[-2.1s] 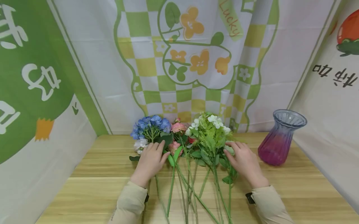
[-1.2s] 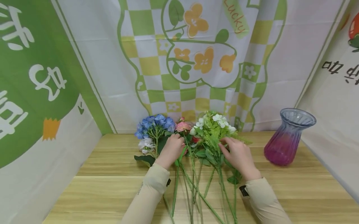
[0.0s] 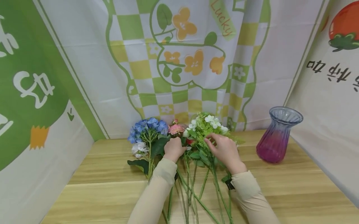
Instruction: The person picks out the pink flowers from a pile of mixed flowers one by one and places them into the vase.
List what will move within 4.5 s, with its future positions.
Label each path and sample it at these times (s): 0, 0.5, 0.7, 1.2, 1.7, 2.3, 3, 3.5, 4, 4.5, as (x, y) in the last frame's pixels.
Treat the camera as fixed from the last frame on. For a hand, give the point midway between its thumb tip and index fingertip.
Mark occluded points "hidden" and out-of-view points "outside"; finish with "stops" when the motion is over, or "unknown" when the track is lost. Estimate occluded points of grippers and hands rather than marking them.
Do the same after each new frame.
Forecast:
pink peony stem with multiple blooms: (179, 133) (179, 133) (179, 133) (179, 133) (179, 131) (179, 129) (176, 122) (173, 114) (167, 108) (162, 106)
left hand: (180, 148) (177, 146) (178, 146) (178, 146) (179, 144) (180, 142) (178, 129) (175, 121) (168, 113) (164, 111)
right hand: (200, 139) (202, 138) (203, 137) (203, 138) (204, 138) (205, 137) (201, 134) (200, 130) (199, 124) (196, 123)

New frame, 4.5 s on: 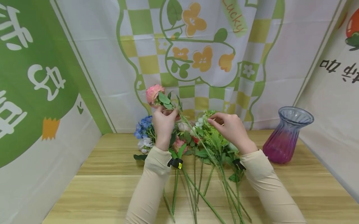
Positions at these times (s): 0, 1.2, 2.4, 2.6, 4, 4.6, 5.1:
pink peony stem with multiple blooms: (169, 103) (176, 109) (182, 103) (188, 99) (218, 61) (222, 44) (221, 36)
left hand: (171, 107) (179, 112) (162, 126) (153, 131) (133, 137) stops
right hand: (203, 120) (195, 131) (199, 126) (203, 122) (229, 91) (233, 77) (235, 67)

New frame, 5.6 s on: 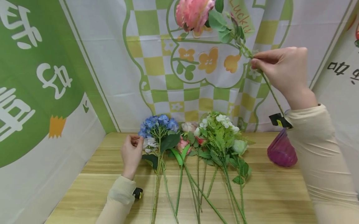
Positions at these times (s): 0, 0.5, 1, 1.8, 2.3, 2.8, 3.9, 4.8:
pink peony stem with multiple blooms: (231, 29) (241, 13) (258, 9) (268, 10) (264, 11) (258, 20) (261, 37) (266, 42)
right hand: (245, 60) (252, 43) (261, 31) (268, 21) (269, 33) (266, 51) (269, 66) (274, 71)

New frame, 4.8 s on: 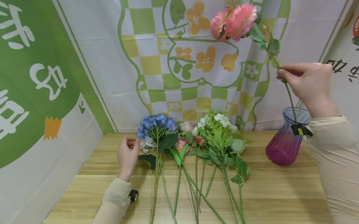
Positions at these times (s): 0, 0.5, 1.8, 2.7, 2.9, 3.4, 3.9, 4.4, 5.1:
pink peony stem with multiple blooms: (264, 40) (266, 49) (268, 60) (262, 65) (260, 67) (258, 68) (260, 64) stops
left hand: (134, 138) (132, 140) (125, 147) (117, 150) (116, 150) (117, 150) (118, 149) (118, 150) (122, 147)
right hand: (271, 70) (272, 77) (272, 87) (268, 90) stops

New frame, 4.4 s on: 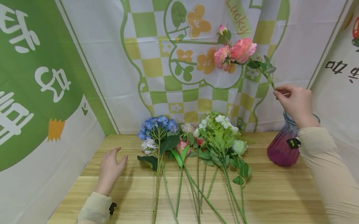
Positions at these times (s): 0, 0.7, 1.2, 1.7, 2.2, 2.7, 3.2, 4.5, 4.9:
left hand: (120, 151) (124, 148) (131, 143) (145, 138) (161, 138) (175, 141) (185, 143) (200, 144) (202, 143)
right hand: (268, 91) (268, 91) (269, 90) (278, 91) (259, 104) (244, 114) (235, 122) (227, 129) (227, 128)

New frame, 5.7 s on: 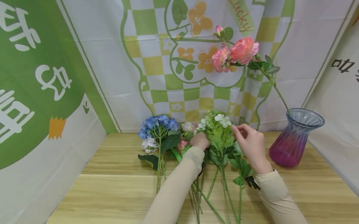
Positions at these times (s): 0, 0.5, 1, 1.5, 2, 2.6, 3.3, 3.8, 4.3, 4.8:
single pink rose: hidden hidden hidden (211, 140) (212, 132) (212, 124) (206, 113) (206, 112) (214, 117) (215, 120)
left hand: (201, 142) (200, 141) (202, 136) (202, 131) (201, 118) (199, 108) (189, 92) (188, 93) (198, 100) (199, 104)
right hand: (227, 128) (228, 128) (229, 128) (230, 127) (231, 126) (230, 122) (231, 120) (231, 119) (223, 121) (216, 122)

